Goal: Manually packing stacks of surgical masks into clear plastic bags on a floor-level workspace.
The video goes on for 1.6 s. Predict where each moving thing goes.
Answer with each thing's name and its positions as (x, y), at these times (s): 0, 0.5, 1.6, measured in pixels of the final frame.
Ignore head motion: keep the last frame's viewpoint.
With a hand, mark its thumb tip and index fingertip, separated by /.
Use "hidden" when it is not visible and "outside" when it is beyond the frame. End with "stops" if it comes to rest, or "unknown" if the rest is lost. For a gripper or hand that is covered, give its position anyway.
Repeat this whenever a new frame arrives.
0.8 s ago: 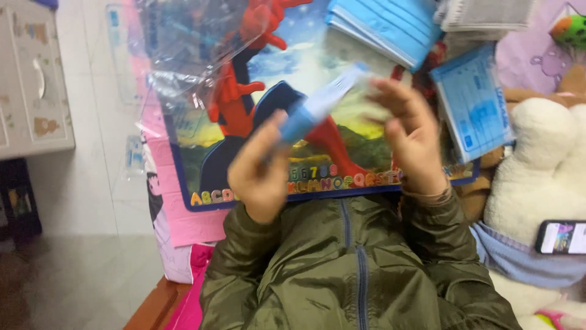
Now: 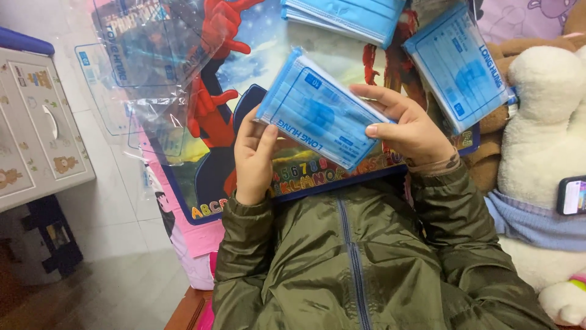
clear plastic bag of blue surgical masks: (320, 112) (313, 117) (310, 123)
right hand: (367, 133)/(354, 87) (358, 139)/(343, 93) (341, 118)/(337, 65)

